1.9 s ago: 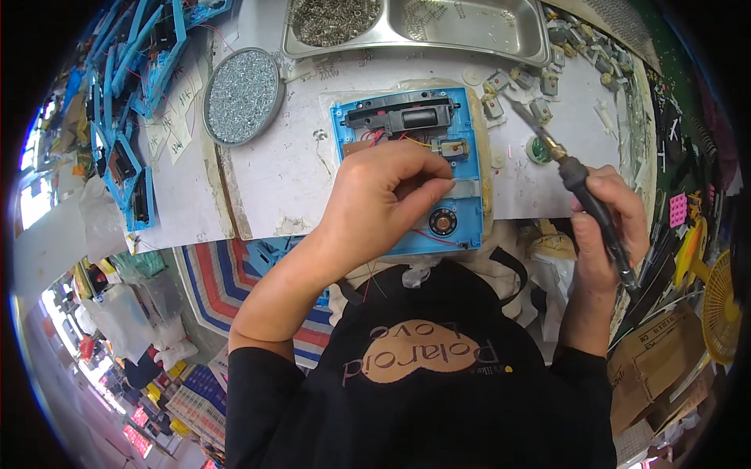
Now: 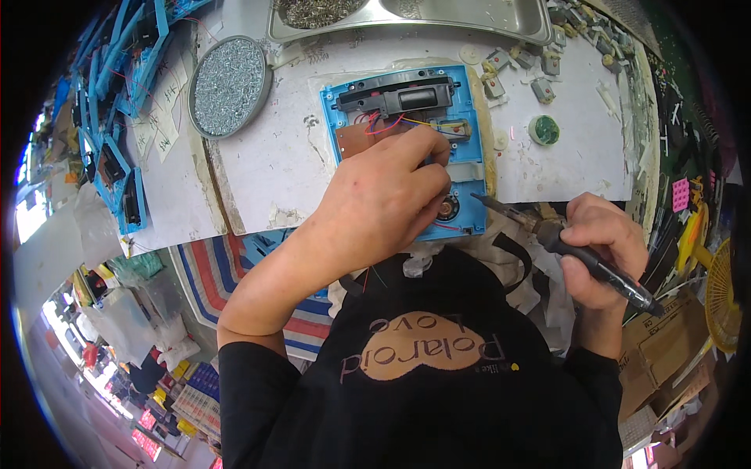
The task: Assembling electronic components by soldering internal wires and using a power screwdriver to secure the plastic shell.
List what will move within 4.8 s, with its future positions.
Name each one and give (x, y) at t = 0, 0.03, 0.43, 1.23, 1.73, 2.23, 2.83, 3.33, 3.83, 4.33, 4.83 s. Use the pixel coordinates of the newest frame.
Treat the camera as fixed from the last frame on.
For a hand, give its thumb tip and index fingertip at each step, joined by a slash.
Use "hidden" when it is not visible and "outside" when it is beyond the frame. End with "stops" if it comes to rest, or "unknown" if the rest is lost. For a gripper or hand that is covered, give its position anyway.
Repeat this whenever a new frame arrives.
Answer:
black-handled soldering iron: (566, 244) (564, 244) (553, 249) (579, 232) (720, 276) hidden hidden hidden hidden hidden hidden
thin yellow wire: (417, 122) (417, 122) (417, 122) (417, 122) (417, 122) (417, 122) (417, 122) (417, 122) (417, 122) (437, 124) (443, 123)
left hand: (431, 198)/(439, 189) (431, 198)/(440, 189) (433, 198)/(440, 191) (430, 203)/(442, 195) (425, 201)/(433, 193) (426, 203)/(433, 186) (398, 190)/(412, 175) (407, 199)/(428, 182) (401, 210)/(427, 188) (425, 167)/(445, 137) (429, 165)/(450, 137)
right hand: (557, 261)/(569, 234) (556, 261)/(568, 235) (541, 258)/(548, 235) (582, 234)/(581, 215) (726, 270)/(724, 269) (720, 171)/(712, 157) (453, 216)/(474, 202) (457, 220)/(461, 197) (462, 207)/(477, 198) (468, 132)/(491, 130) (474, 123)/(489, 117)

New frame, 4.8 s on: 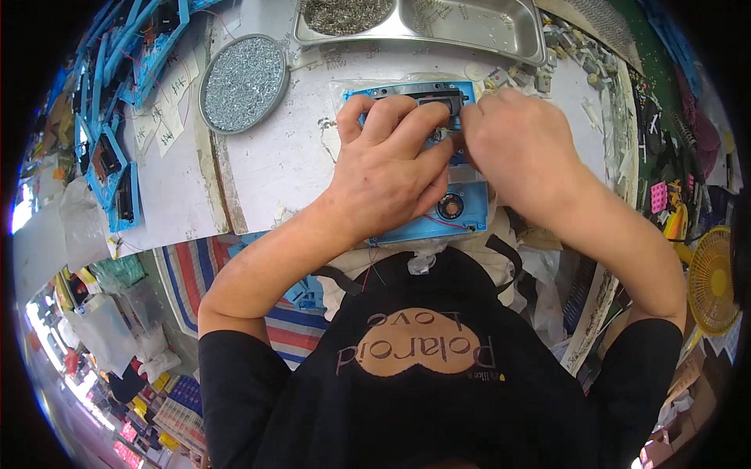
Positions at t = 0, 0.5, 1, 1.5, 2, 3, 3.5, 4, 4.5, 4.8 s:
steel compartment tray: (417, 16) (417, 16) (417, 16) (417, 16) (417, 16) (417, 16) (417, 16) (417, 16) outside outside
left hand: (434, 170)/(454, 145) (433, 174)/(454, 146) (429, 176)/(448, 144) (441, 184)/(466, 144) (429, 160)/(434, 137) (403, 164)/(395, 151) (406, 152)/(400, 135) (495, 21)/outside (525, 51)/(513, 6) (487, 21)/outside
right hand: (474, 134)/(487, 129) (476, 136)/(480, 144) (466, 143)/(483, 143) (489, 158)/(481, 137) (469, 142)/(475, 142) unknown

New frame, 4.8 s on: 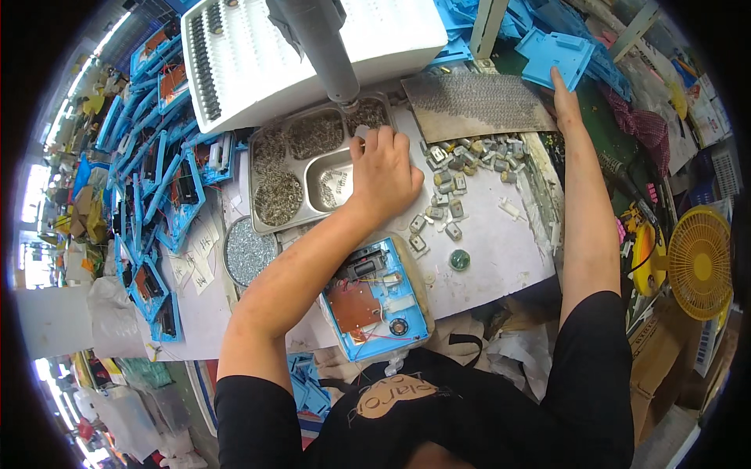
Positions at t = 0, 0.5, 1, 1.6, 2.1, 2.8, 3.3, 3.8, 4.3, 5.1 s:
blue plastic shell cover: (555, 59) (554, 59) (545, 64) (531, 183) (340, 249) (427, 212) (257, 257) (289, 276) (382, 290) (373, 295)
gray-patterned cardboard sheet: (479, 106) (478, 104) (451, 115) stops
left hand: (409, 168)/(401, 147) (421, 125)/(403, 102) (382, 142)/(371, 121) (387, 232)/(388, 214) (317, 283)/(309, 251) (355, 268)/(338, 243) (225, 295)/(232, 270) (266, 309)/(263, 280) (360, 306)/(329, 265) (349, 316)/(324, 287)
right hand: (550, 66)/(550, 69) (550, 65)/(547, 69) (541, 71)/(540, 74) (555, 255)/(524, 218) (397, 271)/(398, 211) (494, 219)/(474, 184) (402, 280)/(402, 251) (397, 266)/(406, 243) (427, 306)/(431, 268) (425, 316)/(399, 284)

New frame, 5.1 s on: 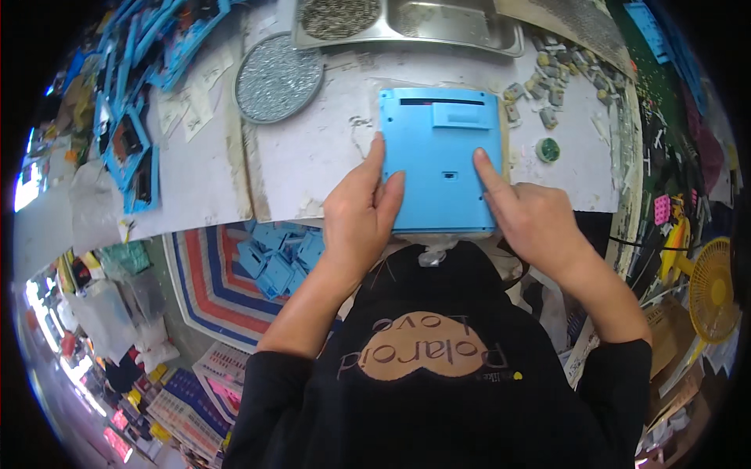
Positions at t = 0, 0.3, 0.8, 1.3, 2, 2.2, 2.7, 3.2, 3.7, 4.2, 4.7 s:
left hand: (399, 180)/(374, 135) (402, 220)/(370, 136) (410, 221)/(405, 157) (405, 229)/(396, 165) (404, 233)/(378, 191) (404, 239)/(376, 190) (401, 235)/(378, 194) (381, 199)/(375, 160) (392, 150)/(386, 140) (375, 153)/(376, 137) (372, 165)/(407, 140)
right hand: (493, 203)/(479, 153) (480, 193)/(463, 152) (448, 184)/(433, 170) (448, 181)/(438, 165) (419, 229)/(398, 206) (419, 229)/(401, 209) (424, 232)/(408, 216) (425, 229)/(393, 196) (424, 236)/(417, 202) (501, 131)/(502, 125) (497, 135)/(507, 125)

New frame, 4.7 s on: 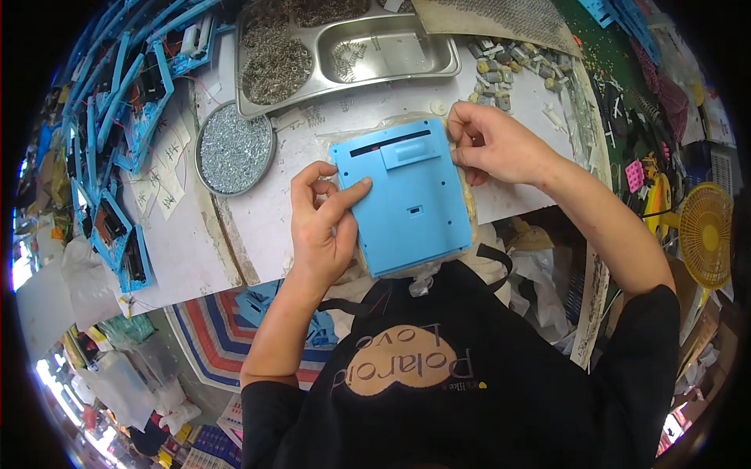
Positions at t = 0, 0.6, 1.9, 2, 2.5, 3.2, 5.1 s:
left hand: (339, 213)/(365, 184) (239, 166)/(232, 159) (334, 181)/(326, 185) (342, 179)/(333, 185) (357, 169)/(336, 179) (238, 161)/(229, 163) (223, 157)/(219, 158)
right hand: (451, 156)/(458, 143) (255, 135)/(253, 132) (427, 107)/(430, 103) (438, 118)/(439, 115) (288, 118)/(286, 111) (398, 134)/(400, 127) outside

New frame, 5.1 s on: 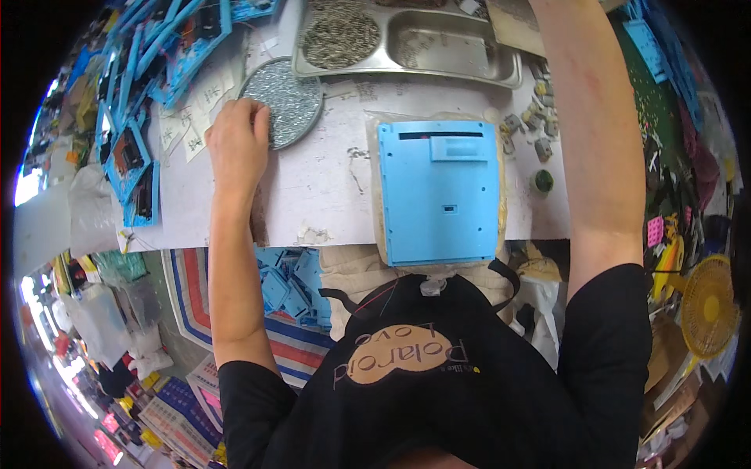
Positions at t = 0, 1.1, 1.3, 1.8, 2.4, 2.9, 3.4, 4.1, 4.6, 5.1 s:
gray power screwdriver: hidden (651, 258) (637, 254) (635, 308) (621, 310) (622, 251) (615, 117) (626, 190) (546, 55) (564, 73)
left hand: (264, 111)/(259, 111) (443, 242)/(438, 233) (446, 241)/(441, 234) (450, 225)/(450, 220) (454, 224)/(454, 218) (454, 230)/(456, 219) (454, 230)/(459, 221) (414, 210)/(412, 202) (286, 121)/(281, 114) (302, 125)/(291, 131)

